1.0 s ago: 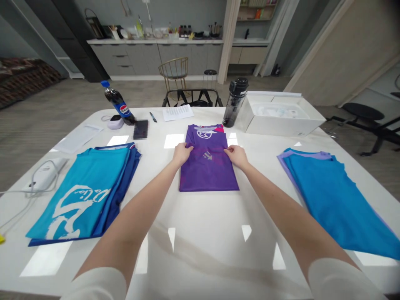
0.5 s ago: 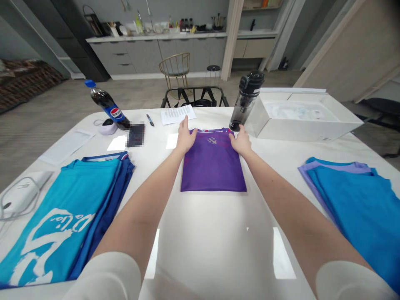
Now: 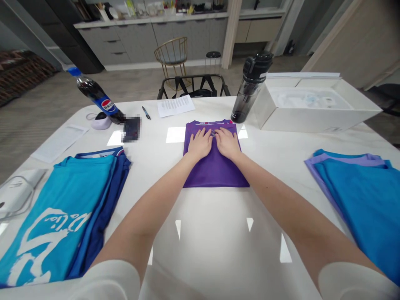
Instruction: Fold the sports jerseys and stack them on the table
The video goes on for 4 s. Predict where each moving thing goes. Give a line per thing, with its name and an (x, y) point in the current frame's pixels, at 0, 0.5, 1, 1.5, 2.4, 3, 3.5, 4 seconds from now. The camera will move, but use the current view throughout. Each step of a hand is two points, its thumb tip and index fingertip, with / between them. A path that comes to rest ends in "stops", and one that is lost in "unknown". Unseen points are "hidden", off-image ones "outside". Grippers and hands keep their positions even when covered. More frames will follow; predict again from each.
purple sports jersey: (214, 155) (212, 152) (213, 151) (212, 154) (220, 229) (219, 211) (223, 239) outside
left hand: (211, 136)/(210, 128) (206, 146)/(205, 138) (209, 172)/(201, 158) (185, 195)/(189, 183) (175, 298)/(178, 288) (189, 180)/(186, 175) (201, 213)/(202, 212) unknown
right hand: (218, 134)/(217, 129) (221, 145)/(224, 137) (226, 172)/(228, 158) (246, 192)/(245, 180) (271, 293)/(266, 284) (237, 178)/(240, 174) (285, 235)/(278, 228) unknown

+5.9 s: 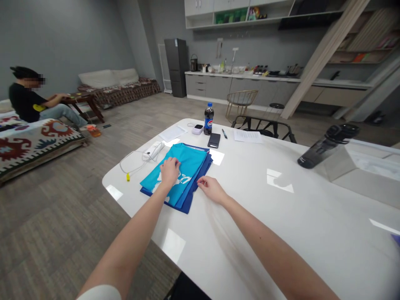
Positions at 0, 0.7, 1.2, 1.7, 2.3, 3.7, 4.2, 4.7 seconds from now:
turquoise jersey with white calligraphy print: (176, 172) (233, 195) (294, 232) (294, 249) (268, 224) (246, 192) (256, 199) (277, 203)
left hand: (180, 163)/(180, 164) (232, 197)/(225, 185) (295, 221)/(289, 205) (317, 220)/(310, 211) (235, 177)/(233, 171) (235, 181)/(224, 165) (234, 176)/(228, 169) (244, 181)/(238, 173)
right hand: (199, 183)/(197, 183) (275, 251)/(267, 245) outside (310, 262)/(307, 256) (302, 230)/(296, 225) (234, 167)/(236, 169) (334, 191)/(332, 192) (326, 201)/(326, 197)

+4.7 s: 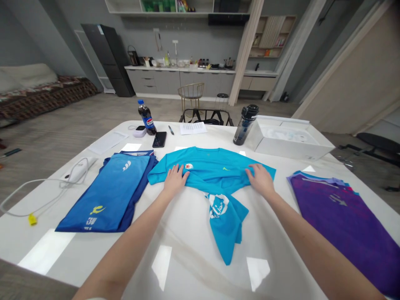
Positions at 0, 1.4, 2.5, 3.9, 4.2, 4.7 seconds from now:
turquoise jersey with white calligraphy print: (216, 183) (221, 179) (204, 193) (215, 215) (214, 220) (214, 211)
left hand: (188, 173)/(184, 166) (223, 209)/(238, 195) (193, 238)/(192, 232) (191, 203)/(187, 187) (193, 178)/(190, 168) (172, 155)/(162, 152)
right hand: (248, 169)/(250, 166) (234, 209)/(235, 210) (242, 232)/(238, 221) (239, 203)/(242, 191) (237, 178)/(240, 170) (248, 164)/(254, 161)

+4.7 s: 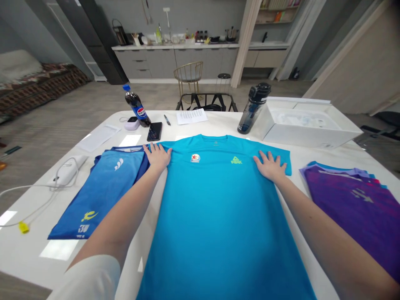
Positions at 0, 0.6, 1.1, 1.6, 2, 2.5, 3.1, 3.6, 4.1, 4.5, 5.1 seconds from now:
turquoise jersey with white calligraphy print: (217, 208) (223, 199) (224, 193) (208, 199) (207, 200) (201, 198) (204, 201) (204, 216) (205, 217) (204, 239) (200, 230)
left hand: (169, 149)/(158, 146) (236, 139)/(234, 135) (234, 136)/(235, 136) (201, 135)/(203, 140) (197, 158)/(197, 158) (187, 145)/(187, 142) (206, 158)/(203, 148) (211, 168)/(217, 160) (230, 213)/(232, 210) (222, 212)/(228, 208) (216, 298)/(221, 292)
right hand: (255, 156)/(261, 152) (282, 152)/(285, 150) (282, 150)/(286, 155) (214, 136)/(211, 138) (216, 139)/(217, 136) (234, 133)/(231, 130) (216, 150)/(218, 142) (231, 204)/(229, 188) (268, 289)/(272, 295) outside outside

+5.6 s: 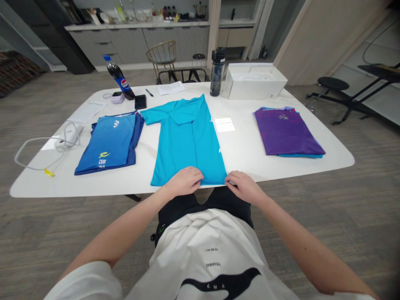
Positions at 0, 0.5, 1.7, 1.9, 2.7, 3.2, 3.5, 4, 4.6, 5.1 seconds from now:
turquoise jersey with white calligraphy print: (188, 140) (185, 139) (189, 139) (186, 134) (194, 143) (197, 141) (196, 139) (198, 149) (197, 143) (196, 140)
left hand: (202, 183)/(203, 182) (202, 173)/(205, 164) (148, 107)/(147, 109) (155, 98)/(152, 100) (186, 102)/(186, 100) (178, 94)/(177, 94) (190, 110)/(190, 108) (188, 117)/(188, 113) (173, 158)/(170, 160) (198, 178)/(197, 177)
right hand: (226, 183)/(225, 184) (214, 173)/(211, 171) (169, 102)/(169, 104) (171, 98)/(170, 99) (204, 110)/(207, 111) (205, 96)/(205, 97) (197, 105)/(197, 102) (198, 114)/(198, 111) (182, 141)/(180, 141) (197, 149)/(193, 150)

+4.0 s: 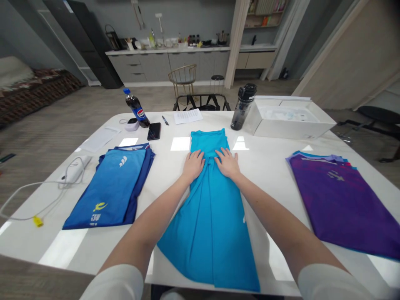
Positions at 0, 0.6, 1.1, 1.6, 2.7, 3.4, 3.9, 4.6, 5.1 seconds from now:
turquoise jersey with white calligraphy print: (214, 204) (214, 204) (214, 206) (215, 209) (213, 163) (212, 152) stops
left hand: (205, 160)/(205, 154) (181, 225)/(176, 226) (214, 285)/(211, 274) (181, 274)/(201, 279) (199, 151)/(197, 152) (196, 125)/(196, 123) (206, 137)/(208, 131) (211, 156)/(211, 149) (193, 171)/(192, 160)
right hand: (216, 158)/(216, 151) (195, 198)/(192, 195) (213, 216)/(207, 213) (236, 276)/(222, 270) (229, 150)/(233, 158) (230, 128)/(230, 129) (215, 135)/(214, 131) (211, 152)/(209, 147) (232, 171)/(233, 166)

